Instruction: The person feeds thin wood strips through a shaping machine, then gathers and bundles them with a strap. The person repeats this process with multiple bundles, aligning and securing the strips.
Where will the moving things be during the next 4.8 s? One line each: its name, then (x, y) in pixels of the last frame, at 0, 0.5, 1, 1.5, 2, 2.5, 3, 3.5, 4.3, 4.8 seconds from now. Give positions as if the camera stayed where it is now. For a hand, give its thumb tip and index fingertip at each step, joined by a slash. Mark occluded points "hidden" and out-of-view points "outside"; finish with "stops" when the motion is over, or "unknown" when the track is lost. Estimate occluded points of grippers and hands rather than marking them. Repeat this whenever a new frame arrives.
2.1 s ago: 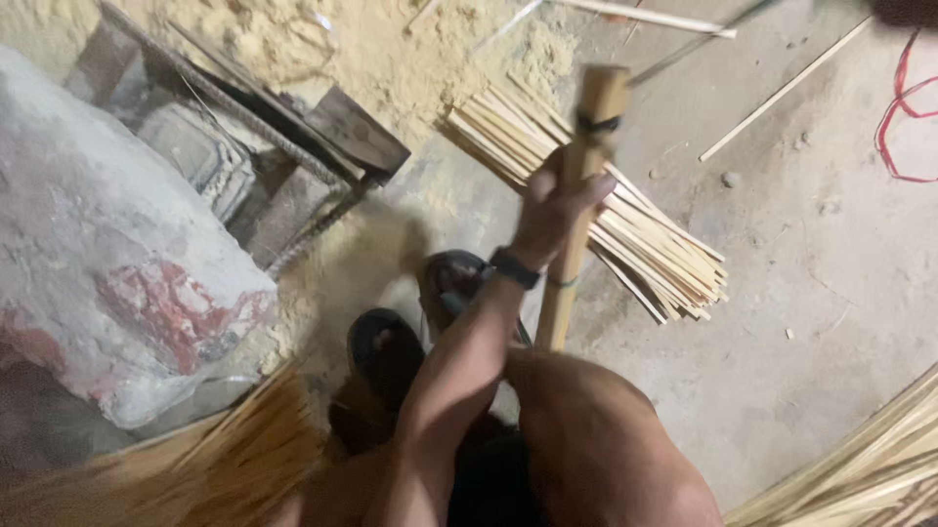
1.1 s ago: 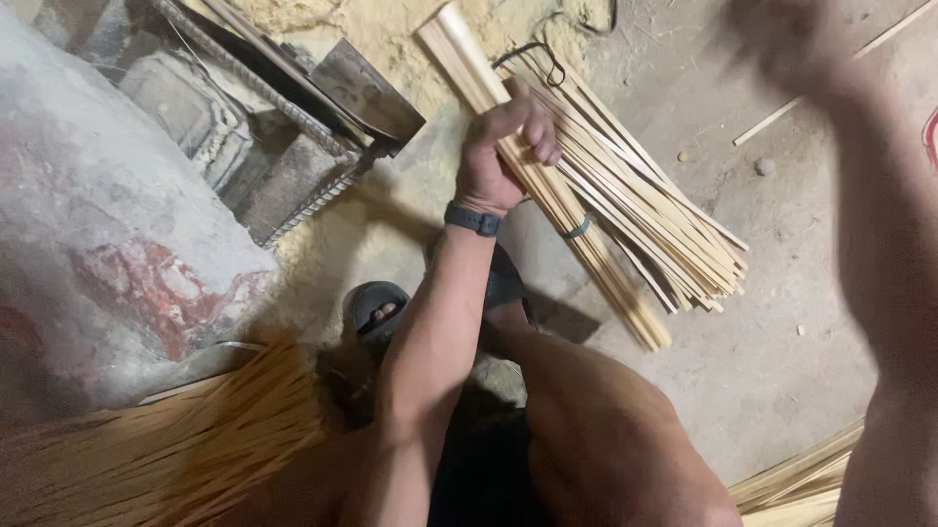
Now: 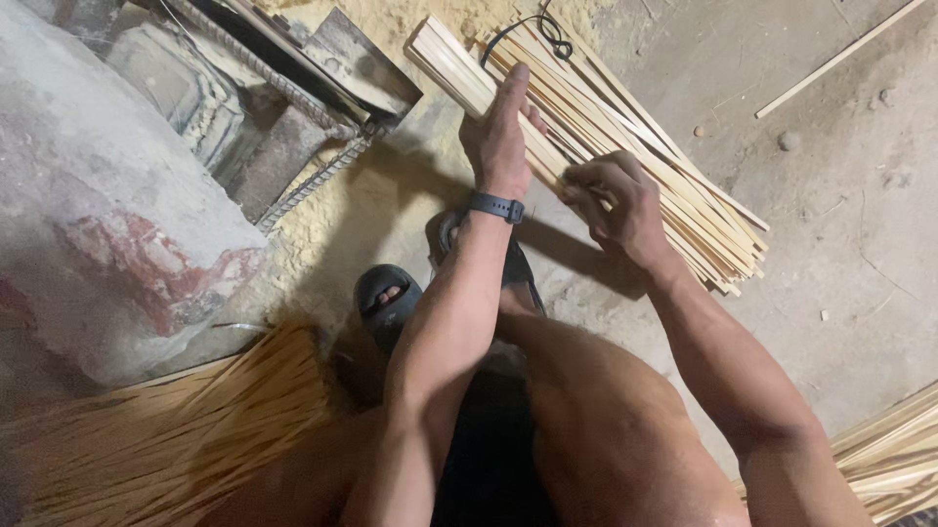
bundle of thin wood strips: (531, 146) (543, 125) (552, 136) (547, 129) (540, 150) (540, 153) (551, 119) (543, 114) (540, 218) (513, 218)
green tie strap: (569, 190) (577, 166) (584, 178) (576, 176) (555, 181) (554, 172) (561, 155) (562, 162) (673, 155) (755, 151)
left hand: (527, 71)/(535, 60) (532, 40)/(536, 51) (537, 59)/(538, 62) (532, 45)/(541, 43) (526, 21)/(540, 15) outside outside outside (500, 129)/(489, 138) (456, 150)/(456, 151)
right hand: (572, 184)/(576, 176) (581, 163)/(584, 150) (623, 61)/(608, 74) (591, 165)/(578, 154) (577, 179)/(569, 173) (581, 184)/(577, 170) (562, 215)/(571, 231) (584, 178)/(583, 164) unknown

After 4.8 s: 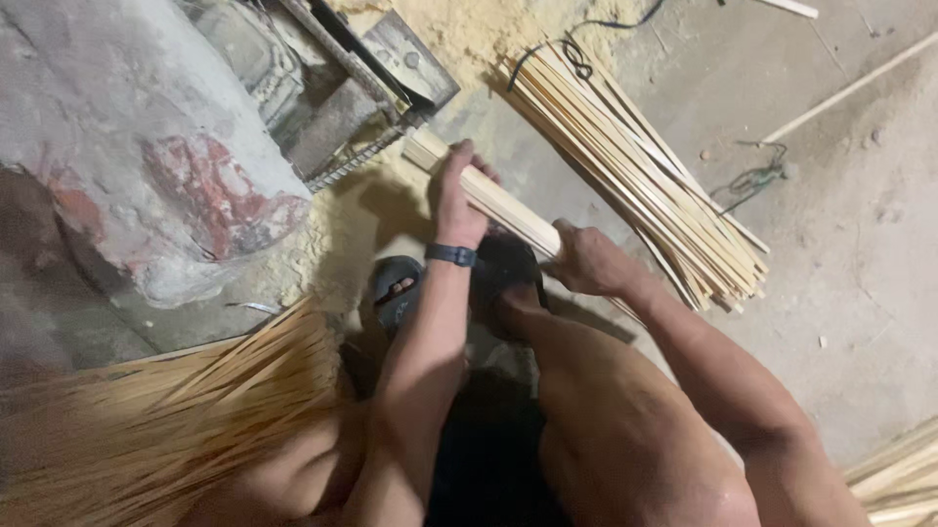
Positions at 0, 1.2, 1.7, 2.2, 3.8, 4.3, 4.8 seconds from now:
bundle of thin wood strips: (528, 227) (525, 242) (514, 240) (526, 238) (523, 241) (530, 238) (517, 233)
black tie strap: (575, 53) (575, 53) (575, 53) (575, 53) (594, 31) outside outside
single thin wood strip: hidden (580, 204) (544, 201) (550, 201) (577, 207) (577, 207) hidden
left hand: (481, 157)/(481, 160) (461, 153)/(469, 152) (449, 159)/(465, 153) (464, 160)/(462, 150) (451, 164)/(443, 154) (459, 158)/(450, 149) (455, 158)/(455, 148)
right hand: (557, 254)/(564, 232) (521, 174)/(519, 173) (468, 142)/(473, 139) (508, 181)/(504, 161) outside/(576, 5) (569, 124)/(564, 112) (503, 149)/(506, 149)

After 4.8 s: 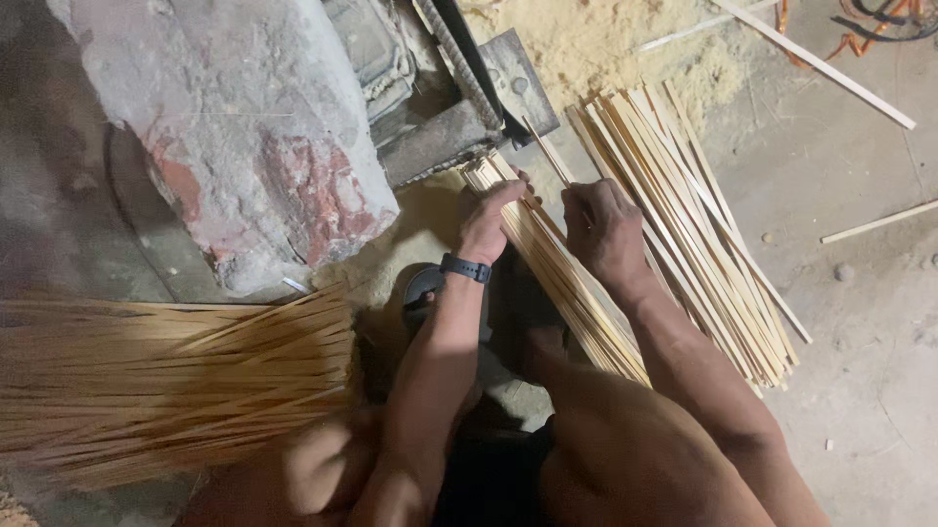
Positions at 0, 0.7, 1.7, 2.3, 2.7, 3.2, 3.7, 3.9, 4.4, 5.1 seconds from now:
bundle of thin wood strips: (560, 275) (562, 276) (566, 272) (562, 281) (566, 292) (571, 300) (566, 304) (573, 303) (566, 291) (549, 275)
small white strap scrap: hidden hidden hidden outside outside (930, 69) stops
left hand: (518, 187)/(518, 175) (520, 182)/(535, 175) (527, 185)/(528, 176) (510, 196)/(524, 191) (508, 206)/(512, 203) (506, 208)/(518, 209) (507, 212)/(511, 211) (512, 210)/(518, 208) (515, 194)/(519, 191) (501, 186)/(514, 180)
right hand: (575, 197)/(579, 198) (554, 181)/(560, 177) (570, 208)/(569, 205) (582, 213)/(581, 200) outside (575, 4)/outside outside (843, 79)/(829, 71) (572, 217)/(567, 203) (527, 159)/(533, 162)

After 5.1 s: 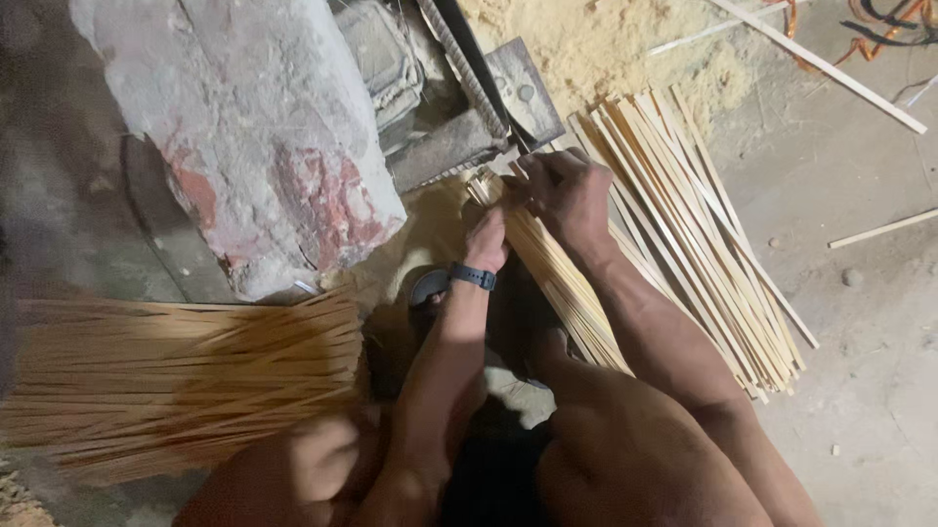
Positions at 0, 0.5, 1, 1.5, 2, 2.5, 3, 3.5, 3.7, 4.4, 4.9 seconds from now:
bundle of thin wood strips: (554, 278) (563, 277) (573, 282) (560, 278) (570, 276) stops
left hand: (507, 190)/(521, 183) (528, 195)/(531, 183) (539, 200)/(540, 191) (528, 194)/(529, 186) (533, 195)/(535, 186) (541, 195)/(543, 187) (525, 182)/(538, 173) (536, 189)/(537, 174) (532, 187)/(533, 188) (520, 191)/(511, 175) (537, 189)/(542, 181)
right hand: (534, 165)/(540, 167) (557, 193)/(556, 194) (577, 222)/(577, 204) (540, 171)/(538, 169) (574, 203)/(569, 204) (576, 204)/(577, 193) (542, 172)/(541, 167) (568, 195)/(568, 207) (544, 177)/(549, 189) (540, 171)/(541, 181) (569, 199)/(566, 204)

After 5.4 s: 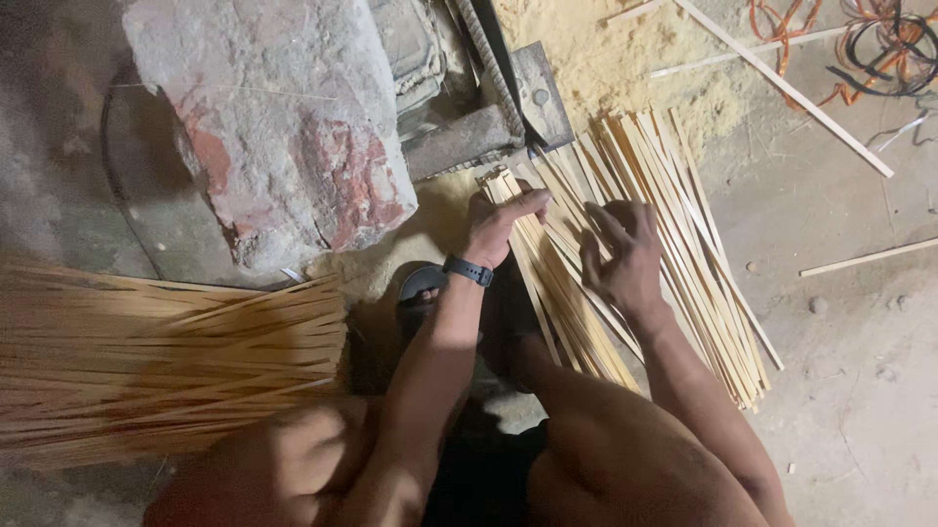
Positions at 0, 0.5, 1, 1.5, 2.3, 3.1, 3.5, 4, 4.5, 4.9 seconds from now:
left hand: (541, 200)/(542, 198) (532, 203)/(527, 204) (538, 205)/(546, 200) (526, 205)/(514, 201) (528, 198)/(532, 194) (528, 202)/(518, 189) (539, 209)/(541, 202) (539, 208)/(552, 197) (526, 195)/(528, 192) (535, 200)/(537, 195)
right hand: (583, 226)/(585, 218) (550, 183)/(556, 199) (581, 221)/(575, 214) (564, 198)/(561, 199) (555, 186)/(552, 190) (549, 186)/(550, 186) (575, 242)/(574, 222) (571, 246)/(564, 240) (549, 182)/(546, 182) (585, 232)/(584, 217)

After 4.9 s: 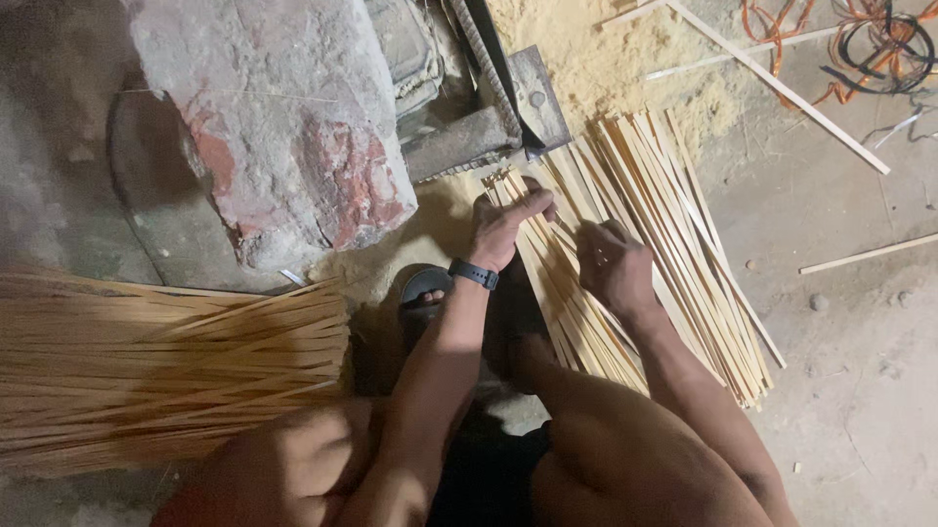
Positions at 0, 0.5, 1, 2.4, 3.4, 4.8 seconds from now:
right hand: (584, 231)/(583, 217) (559, 191)/(556, 194) (554, 188)/(553, 195) (570, 213)/(565, 209) (540, 181)/(546, 194) (555, 195)/(553, 192)

